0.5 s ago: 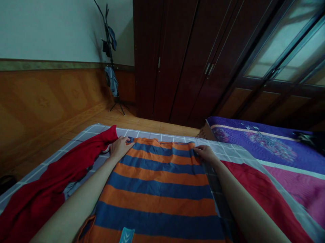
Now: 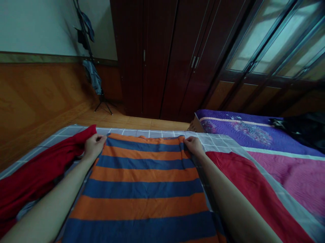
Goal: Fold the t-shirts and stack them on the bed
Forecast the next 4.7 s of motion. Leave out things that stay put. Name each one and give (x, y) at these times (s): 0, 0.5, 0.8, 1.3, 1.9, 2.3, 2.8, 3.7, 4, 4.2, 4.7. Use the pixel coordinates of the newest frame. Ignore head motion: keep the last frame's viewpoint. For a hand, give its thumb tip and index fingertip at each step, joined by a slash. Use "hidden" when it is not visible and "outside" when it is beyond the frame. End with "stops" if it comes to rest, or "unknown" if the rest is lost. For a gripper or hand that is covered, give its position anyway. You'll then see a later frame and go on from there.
left hand: (105, 137)/(105, 138) (110, 140)/(106, 138) (104, 139)/(105, 134) (115, 140)/(113, 128) (108, 145)/(108, 141) stops
right hand: (186, 141)/(185, 142) (183, 141)/(186, 142) (187, 138)/(187, 139) (180, 143)/(180, 143) (182, 152)/(178, 153) (179, 152)/(173, 150) (181, 156)/(176, 156) (187, 138)/(186, 140) (184, 138)/(184, 141) (184, 142)/(182, 142) (187, 137)/(186, 137)

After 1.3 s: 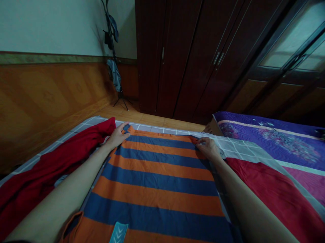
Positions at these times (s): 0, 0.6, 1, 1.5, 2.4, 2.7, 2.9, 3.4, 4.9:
left hand: (131, 134)/(130, 121) (125, 137)/(126, 134) stops
right hand: (196, 144)/(196, 145) (198, 154)/(194, 154) (195, 153)/(188, 150) (197, 157)/(191, 157) (205, 140)/(202, 142) (201, 140)/(200, 143) (200, 144)/(198, 143) (204, 139)/(203, 139) (186, 192)/(186, 173)

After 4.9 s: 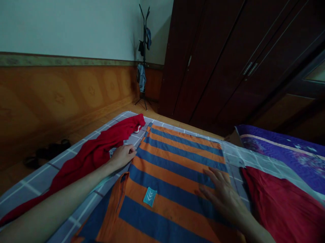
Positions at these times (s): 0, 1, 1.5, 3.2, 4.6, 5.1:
orange and blue striped t-shirt: (175, 179) (176, 181) (176, 181) (177, 186) (176, 186) (175, 183)
left hand: (134, 152)/(133, 155) (145, 138)/(147, 132) unknown
right hand: (203, 185)/(204, 170) (205, 192)/(202, 180) (200, 194)/(200, 178) outside (123, 185)/(123, 186) (132, 193)/(128, 189)

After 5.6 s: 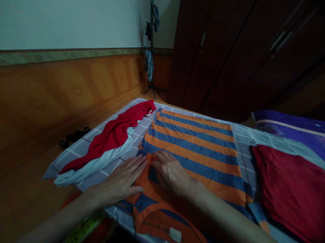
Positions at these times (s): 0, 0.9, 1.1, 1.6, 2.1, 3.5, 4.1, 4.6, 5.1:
left hand: (141, 183)/(147, 164) (183, 187)/(195, 177) (181, 187)/(193, 177) (180, 185)/(194, 178) (180, 186)/(194, 179) (181, 186)/(192, 178) stops
right hand: (157, 171)/(153, 168) (292, 241)/outside outside outside outside (273, 236)/(262, 220) (253, 197)/(241, 193) (249, 191)/(240, 181) outside

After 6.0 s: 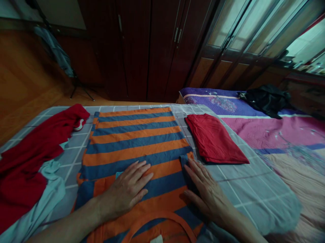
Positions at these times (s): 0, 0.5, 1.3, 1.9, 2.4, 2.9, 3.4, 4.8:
left hand: (144, 187)/(154, 176) (148, 200)/(159, 180) (150, 186)/(158, 180) (150, 186)/(158, 180) (148, 188)/(156, 179) (146, 171)/(152, 155) (134, 136)/(129, 124) (133, 121)/(129, 113)
right hand: (186, 190)/(183, 166) (136, 139)/(137, 127) (106, 133)/(111, 122) (130, 122)/(133, 113) (147, 120)/(151, 113) (144, 135)/(145, 123) (150, 130)/(157, 118) (149, 132)/(155, 120)

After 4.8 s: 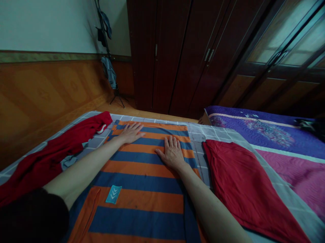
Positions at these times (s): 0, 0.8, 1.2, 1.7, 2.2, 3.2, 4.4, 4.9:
orange and blue striped t-shirt: (145, 170) (145, 170) (145, 170) (145, 170) (145, 170) (145, 170) (147, 168) (145, 177)
left hand: (144, 134)/(143, 126) (148, 148)/(149, 136) (124, 132)/(121, 125) (136, 147)/(135, 135) (139, 153)/(139, 140) outside/(129, 230) outside unknown
right hand: (156, 150)/(166, 138) (152, 156)/(155, 142) (158, 150)/(165, 138) (158, 150)/(163, 139) (159, 150)/(164, 139) (136, 201)/(132, 178) outside unknown

